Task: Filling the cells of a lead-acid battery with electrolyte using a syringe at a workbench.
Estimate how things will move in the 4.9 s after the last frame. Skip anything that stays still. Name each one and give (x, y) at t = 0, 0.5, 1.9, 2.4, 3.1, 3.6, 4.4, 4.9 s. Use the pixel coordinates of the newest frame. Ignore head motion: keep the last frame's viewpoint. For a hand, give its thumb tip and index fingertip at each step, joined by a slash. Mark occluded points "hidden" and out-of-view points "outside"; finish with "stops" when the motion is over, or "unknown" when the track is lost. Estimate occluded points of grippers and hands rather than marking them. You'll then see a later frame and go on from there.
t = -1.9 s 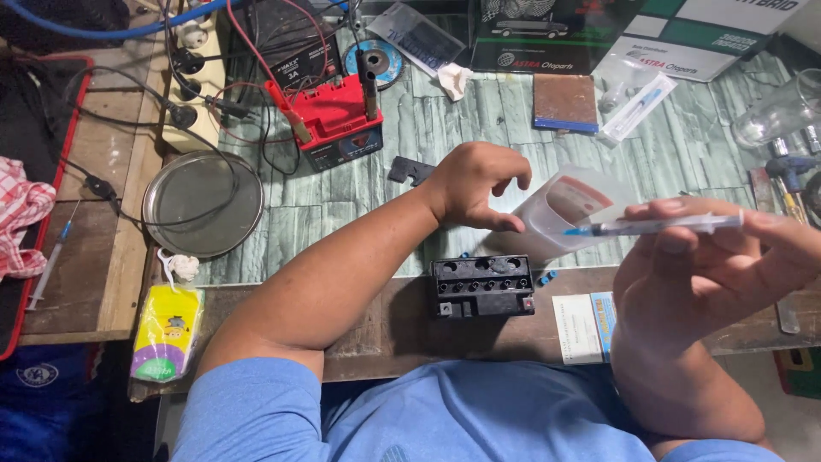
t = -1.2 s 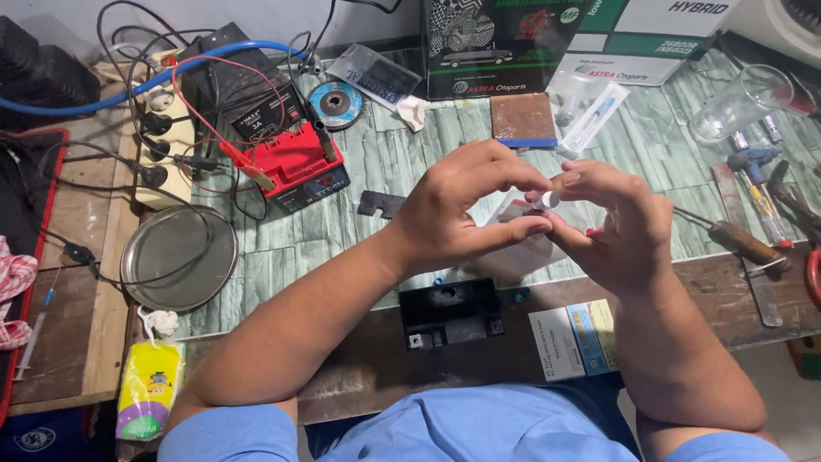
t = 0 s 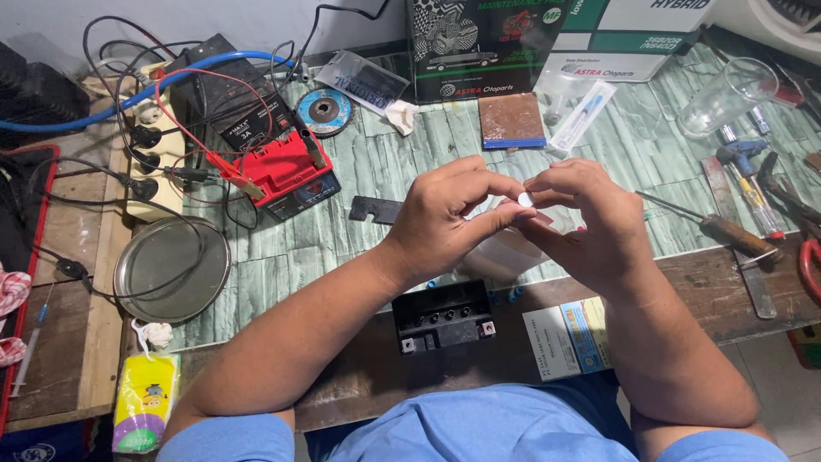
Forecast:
clear syringe with blue needle hub: (525, 203) (525, 203) (541, 202) (610, 181) (471, 303) (466, 301) (455, 309) (455, 306)
left hand: (521, 207)/(524, 195) (522, 208)/(525, 195) (504, 200)/(504, 199) (500, 206)/(501, 194) stops
right hand: (518, 219)/(532, 190) (519, 217)/(531, 186) (536, 209)/(571, 172) (615, 178)/(648, 166) (483, 303)/(526, 294) (474, 298)/(514, 290) (466, 307)/(503, 302) (467, 310)/(499, 304)

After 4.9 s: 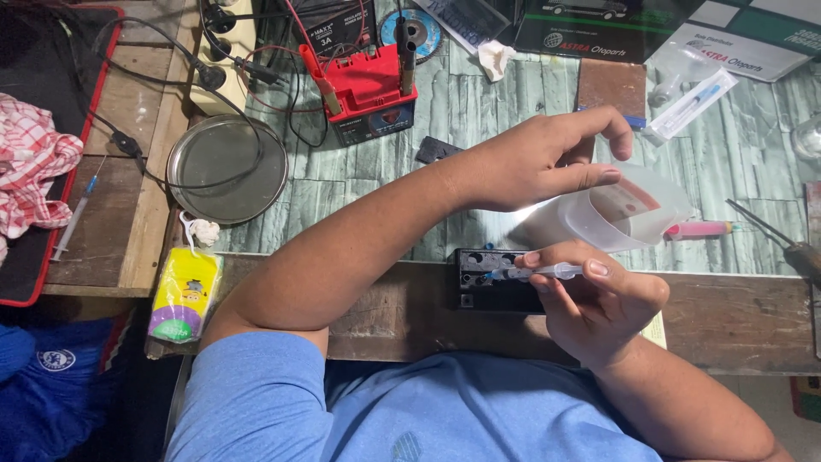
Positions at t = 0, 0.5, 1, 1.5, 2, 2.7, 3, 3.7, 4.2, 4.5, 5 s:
clear syringe with blue needle hub: (539, 272) (531, 275) (565, 268) (585, 340) (495, 348) (493, 353) stops
left hand: (616, 174)/(620, 162) (615, 175)/(619, 165) (620, 177)/(624, 162) (616, 270)/(649, 210) (494, 432)/(485, 440) (487, 399)/(484, 407) (486, 397)/(496, 405) (491, 403)/(504, 407) (490, 403)/(504, 407) (487, 406)/(504, 410) (491, 408)/(503, 416)
right hand: (546, 279)/(599, 279) (547, 279)/(594, 281) (582, 270)/(639, 272) (567, 346)/(637, 360) (516, 407)/(508, 403) (498, 391)/(493, 392) (492, 387)/(492, 387) (487, 376)/(496, 388) stops

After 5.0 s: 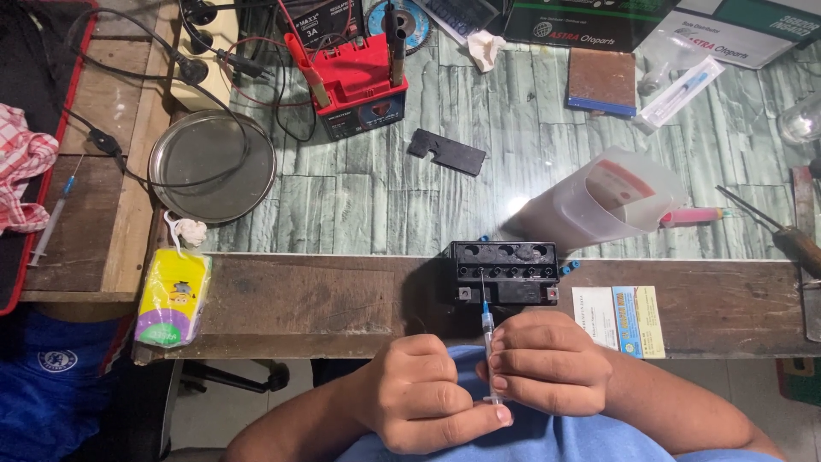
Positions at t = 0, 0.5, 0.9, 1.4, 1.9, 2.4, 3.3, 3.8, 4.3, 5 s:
clear syringe with blue needle hub: (490, 349) (490, 351) (491, 350) (491, 359) (484, 356) (507, 335) (502, 246) (486, 246) (511, 237) (699, 163)
left hand: (494, 402)/(506, 409) (499, 404)/(510, 412) (500, 404)/(512, 414) (513, 445)/(508, 426) (513, 438)/(503, 413) (457, 382)/(455, 336) (498, 234)/(531, 247) (478, 248)/(518, 249) (508, 239)/(548, 236) (672, 169)/(704, 159)
right hand: (484, 367)/(498, 379) (486, 366)/(499, 378) (483, 365)/(499, 377) (483, 368)/(501, 379) (477, 368)/(492, 371) (518, 354)/(522, 338) (501, 275)/(510, 253) (492, 265)/(499, 247) (509, 264)/(517, 244) (691, 173)/(722, 155)

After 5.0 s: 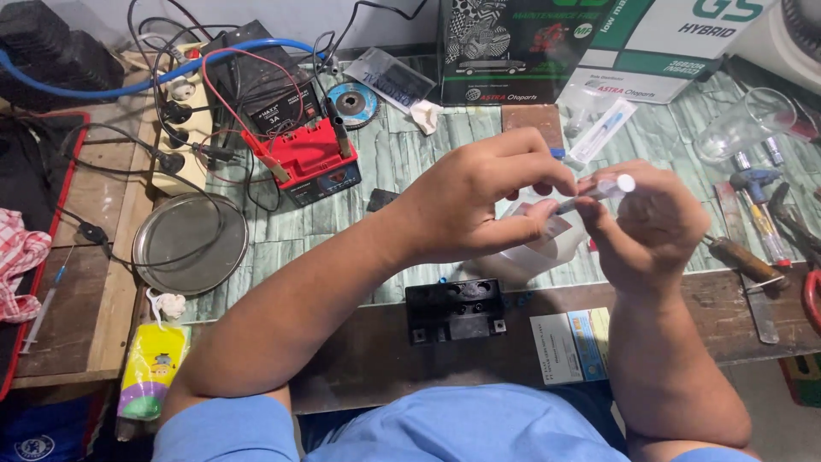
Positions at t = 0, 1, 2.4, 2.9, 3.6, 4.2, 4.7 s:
clear syringe with blue needle hub: (590, 196) (552, 202) (551, 196) (550, 202) (553, 202) (552, 198) (574, 209)
left hand: (549, 208)/(569, 198) (558, 199)/(561, 193) (553, 196)/(549, 189) (550, 200)/(553, 199) (550, 201)/(548, 194) (543, 205)/(548, 177) (519, 213)/(527, 195)
right hand: (585, 205)/(606, 188) (539, 209)/(548, 201) (538, 209)/(550, 207) (539, 210)/(549, 203) (539, 210)/(552, 207) (546, 218)/(582, 180) (565, 214)/(603, 180)

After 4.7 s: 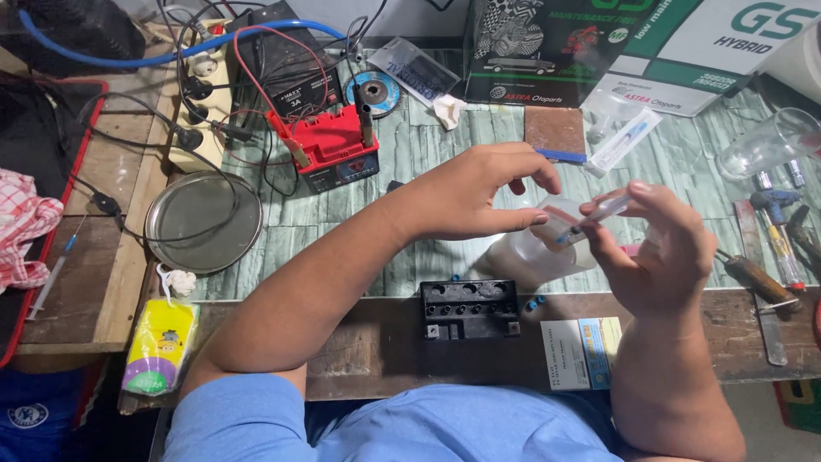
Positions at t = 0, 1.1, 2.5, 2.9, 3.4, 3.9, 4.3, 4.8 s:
clear syringe with blue needle hub: (599, 216) (513, 307) (482, 304) (480, 305) (555, 287) (611, 208) (591, 204) (582, 206)
left hand: (544, 215)/(553, 197) (545, 216)/(546, 205) (546, 214)/(549, 204) (546, 210)/(548, 203) (544, 208)/(546, 200) (582, 218)/(592, 187) (586, 214)/(604, 193) (583, 208)/(593, 198)
right hand: (588, 220)/(634, 188) (513, 313)/(566, 314) (484, 307)/(518, 301) (481, 310)/(504, 303) (548, 290)/(620, 272) (589, 224)/(642, 182) (569, 223)/(608, 192) (562, 219)/(595, 187)

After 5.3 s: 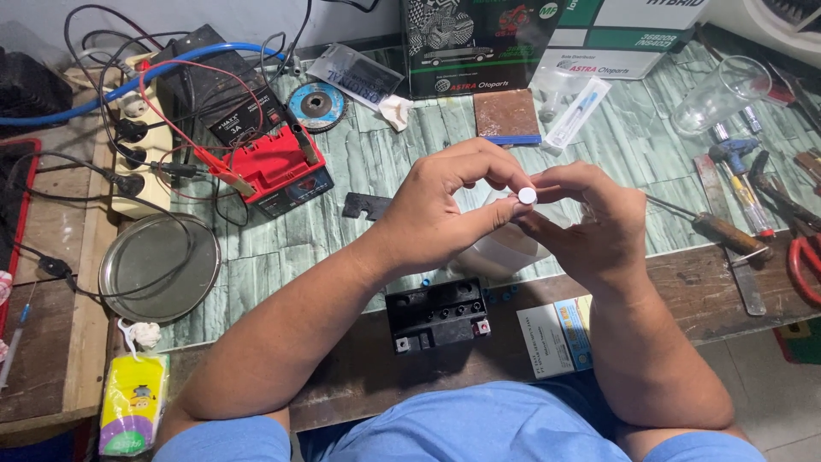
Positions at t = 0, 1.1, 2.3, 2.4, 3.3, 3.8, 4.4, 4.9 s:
clear syringe with blue needle hub: (526, 199) (525, 193) (551, 201) (581, 188) (453, 287) (436, 296) (424, 308) (428, 311)
left hand: (518, 203)/(530, 190) (526, 199)/(526, 190) (500, 214)/(506, 180) (497, 216)/(507, 182) (501, 215)/(511, 190) stops
right hand: (512, 216)/(536, 183) (514, 213)/(544, 195) (549, 206)/(594, 175) (572, 195)/(632, 165) (461, 291)/(492, 271) (445, 302)/(471, 286) (426, 313)/(447, 299) (427, 317)/(439, 301)

